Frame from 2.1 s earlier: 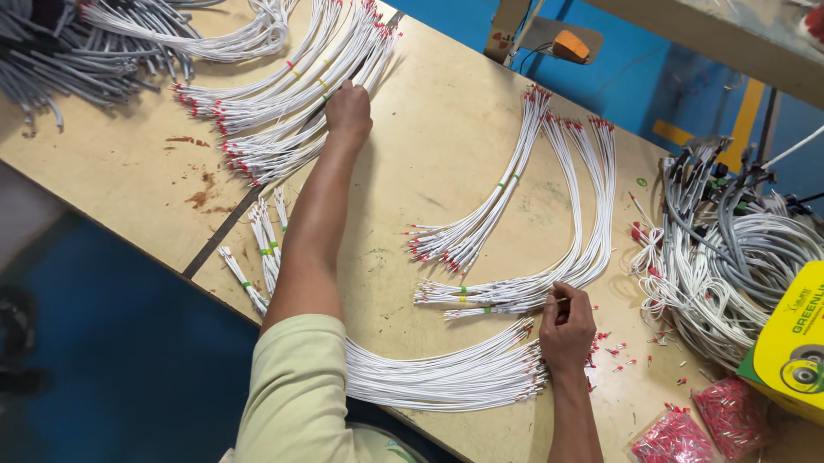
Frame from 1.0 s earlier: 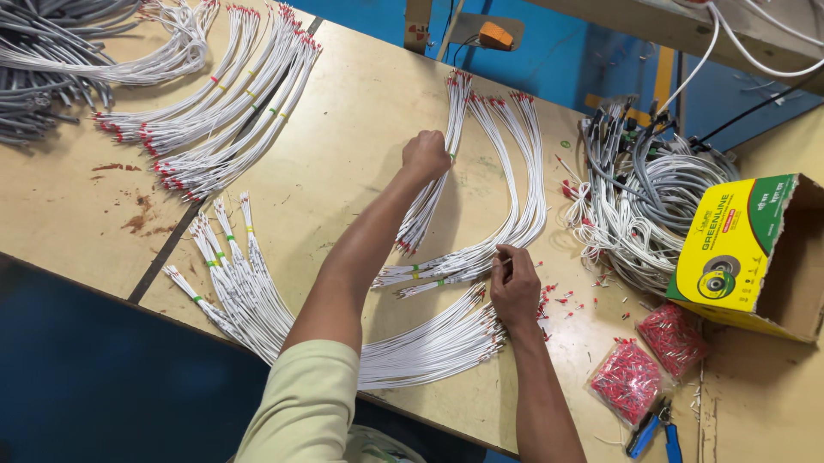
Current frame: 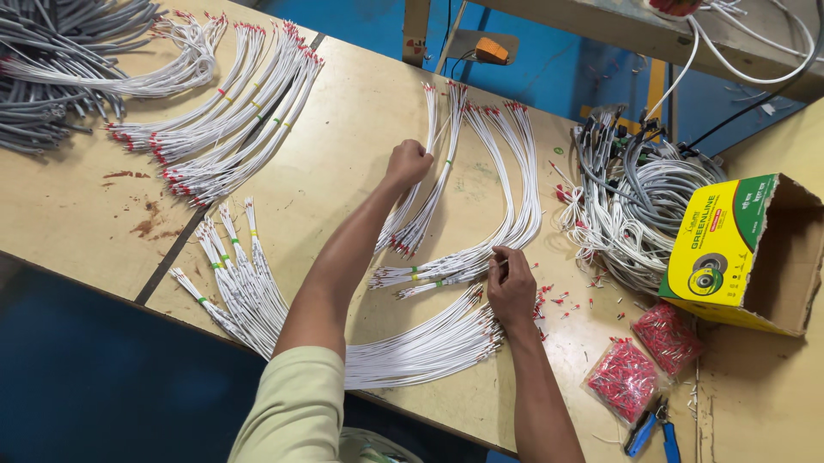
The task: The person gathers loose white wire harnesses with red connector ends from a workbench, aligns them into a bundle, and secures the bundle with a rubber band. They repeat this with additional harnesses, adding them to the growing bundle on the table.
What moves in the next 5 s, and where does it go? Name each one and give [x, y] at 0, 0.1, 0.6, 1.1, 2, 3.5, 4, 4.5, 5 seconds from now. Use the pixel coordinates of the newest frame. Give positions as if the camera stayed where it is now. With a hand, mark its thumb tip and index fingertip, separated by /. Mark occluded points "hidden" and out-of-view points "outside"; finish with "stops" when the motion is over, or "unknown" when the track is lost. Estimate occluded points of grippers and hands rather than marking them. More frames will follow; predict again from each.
red-tipped white wire bundle with green band: [415, 180] [411, 179] [400, 181] [368, 246] [366, 309] [382, 339] stops
left hand: [432, 152]/[426, 155] [428, 151]/[422, 153] [420, 151]/[417, 148] [377, 235]/[380, 217] [393, 305]/[397, 294] [415, 347]/[417, 335] stops
right hand: [493, 261]/[495, 250] [492, 260]/[494, 251] [492, 260]/[495, 249] [534, 264]/[536, 258] [502, 298]/[508, 294] [539, 311]/[543, 307] [533, 314]/[539, 309] stops

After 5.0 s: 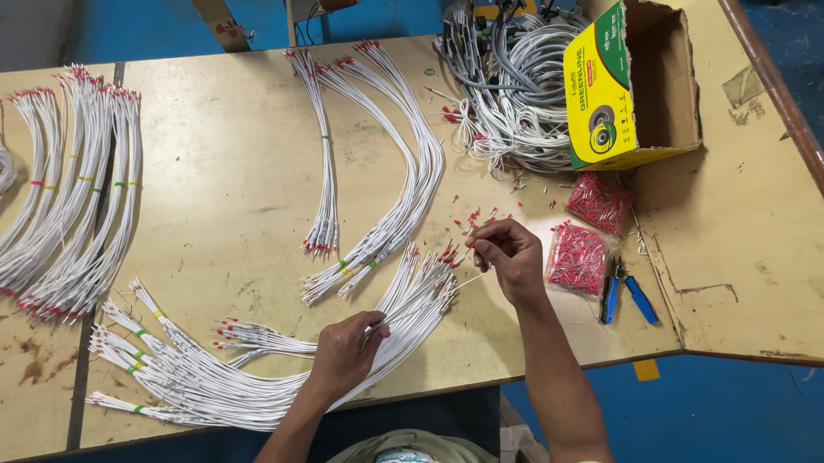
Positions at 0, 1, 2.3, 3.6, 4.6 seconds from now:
red-tipped white wire bundle with green band: [352, 340] [351, 340] [349, 338] [349, 339] outside
left hand: [382, 331]/[383, 318] [381, 331]/[383, 318] [380, 324]/[378, 312] [380, 322]/[378, 312] [6, 146]/[0, 146]
right hand: [479, 244]/[483, 236] [470, 252]/[470, 246] [484, 252]/[487, 246] [470, 258]/[476, 252] [440, 250]/[438, 233]

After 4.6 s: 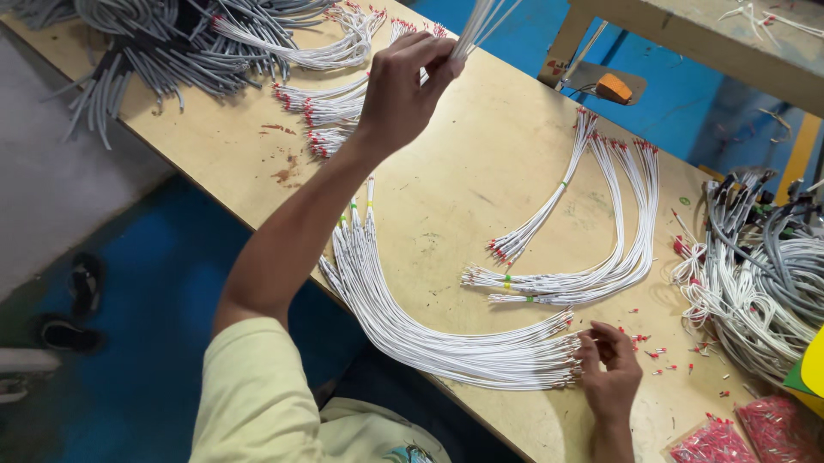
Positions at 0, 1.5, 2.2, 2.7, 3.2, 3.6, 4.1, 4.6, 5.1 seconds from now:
red-tipped white wire bundle with green band: [422, 80] [428, 126] [419, 133] [426, 131] stops
red-tipped white wire bundle with green band: [564, 184] [564, 184] [564, 184] [564, 184] [563, 182] [558, 175] [534, 183] [511, 198] [490, 191]
left hand: [456, 61]/[452, 59] [449, 121]/[438, 108] [436, 131]/[426, 120] [551, 182]/[542, 170] [571, 178]/[564, 172] [569, 164]/[557, 163] [553, 162]/[544, 161] [530, 187]/[521, 180] [507, 181]/[500, 173]
right hand: [585, 338]/[594, 325] [570, 327]/[579, 317] [570, 327]/[577, 316] [574, 327]/[583, 318] [580, 328]/[588, 320] stops

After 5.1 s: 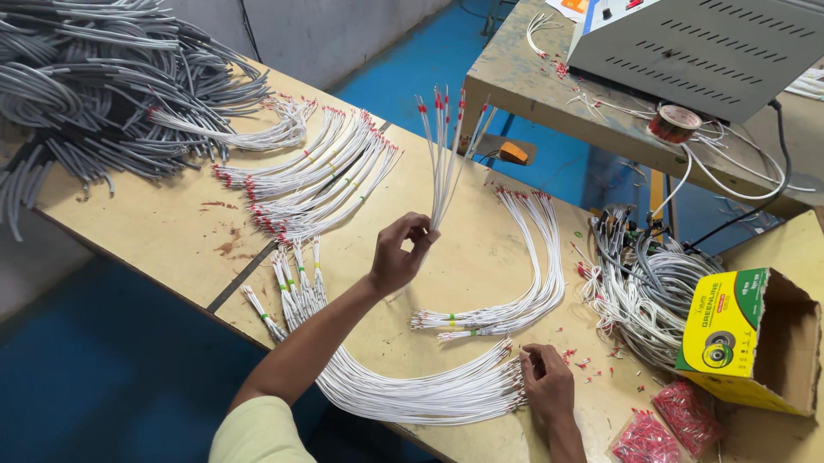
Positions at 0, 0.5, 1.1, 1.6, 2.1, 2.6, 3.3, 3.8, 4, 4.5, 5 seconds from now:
red-tipped white wire bundle with green band: [422, 242] [384, 172] [387, 196] [383, 197] stops
long curved bunch of white wires: [543, 295] [543, 295] [543, 295] [543, 295] [543, 295] [531, 307] [532, 297] [514, 287] [509, 283] [498, 272] [496, 274]
left hand: [436, 233]/[429, 228] [395, 166]/[390, 165] [391, 192]/[392, 181] [386, 193]/[386, 181] [464, 292]/[461, 276] [469, 346]/[468, 313] [459, 329]/[456, 313] [423, 293]/[420, 285] [413, 279]/[410, 274] [399, 254]/[397, 248] [433, 282]/[444, 254]
right hand: [522, 356]/[527, 350] [518, 358]/[523, 351] [517, 353]/[521, 348] [516, 353]/[520, 348] [538, 351]/[545, 343] [528, 293]/[549, 276] [525, 267]/[551, 250] [512, 267]/[536, 252] [509, 265]/[533, 251] [503, 264]/[524, 251] [517, 282]/[535, 264]

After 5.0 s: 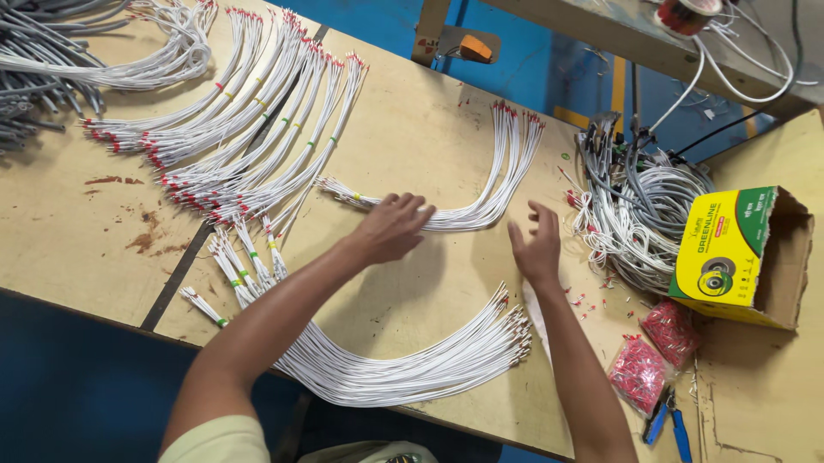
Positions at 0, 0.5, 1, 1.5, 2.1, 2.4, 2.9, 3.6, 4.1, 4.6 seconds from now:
left hand: [419, 240]/[429, 206] [435, 267]/[440, 230] [413, 382]/[417, 361] [388, 259]/[392, 227] [383, 223]/[398, 207] [393, 237]/[402, 225] [443, 180]/[445, 149] [474, 100]/[477, 80] [439, 112]/[446, 111] [396, 129]/[400, 128]
right hand: [511, 225]/[530, 203] [559, 313]/[573, 297] [557, 313]/[563, 301] [508, 243]/[528, 220] [489, 179]/[523, 157] [489, 183]/[519, 156] [508, 175]/[520, 160] [510, 174]/[520, 156] [505, 176]/[520, 157] [488, 164]/[506, 146]

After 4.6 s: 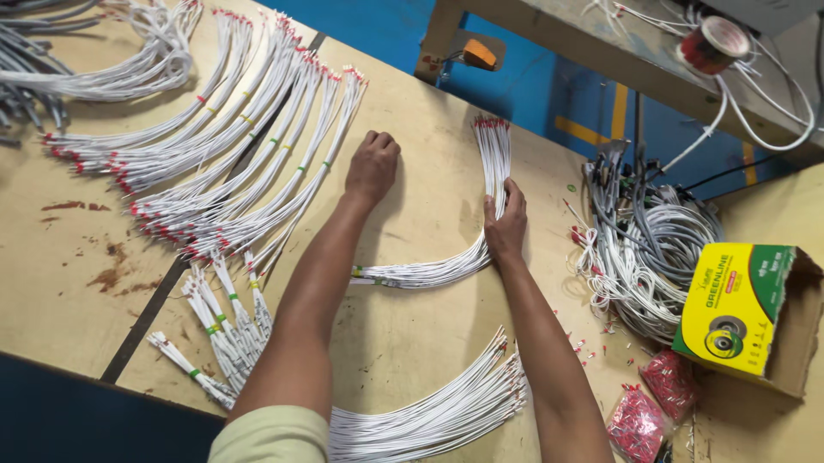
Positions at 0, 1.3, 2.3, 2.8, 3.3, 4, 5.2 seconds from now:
long curved bunch of white wires: [480, 251] [439, 234] [432, 243] [432, 243] [432, 243] [432, 243] [430, 230]
left hand: [391, 156]/[396, 155] [393, 156]/[396, 154] [387, 157]/[392, 153] [384, 187]/[384, 186] [492, 280]/[492, 271] [387, 205]/[380, 200] [448, 191]/[445, 170]
right hand: [488, 198]/[509, 180] [434, 172]/[453, 148] outside/[594, 450] outside/[590, 459] stops

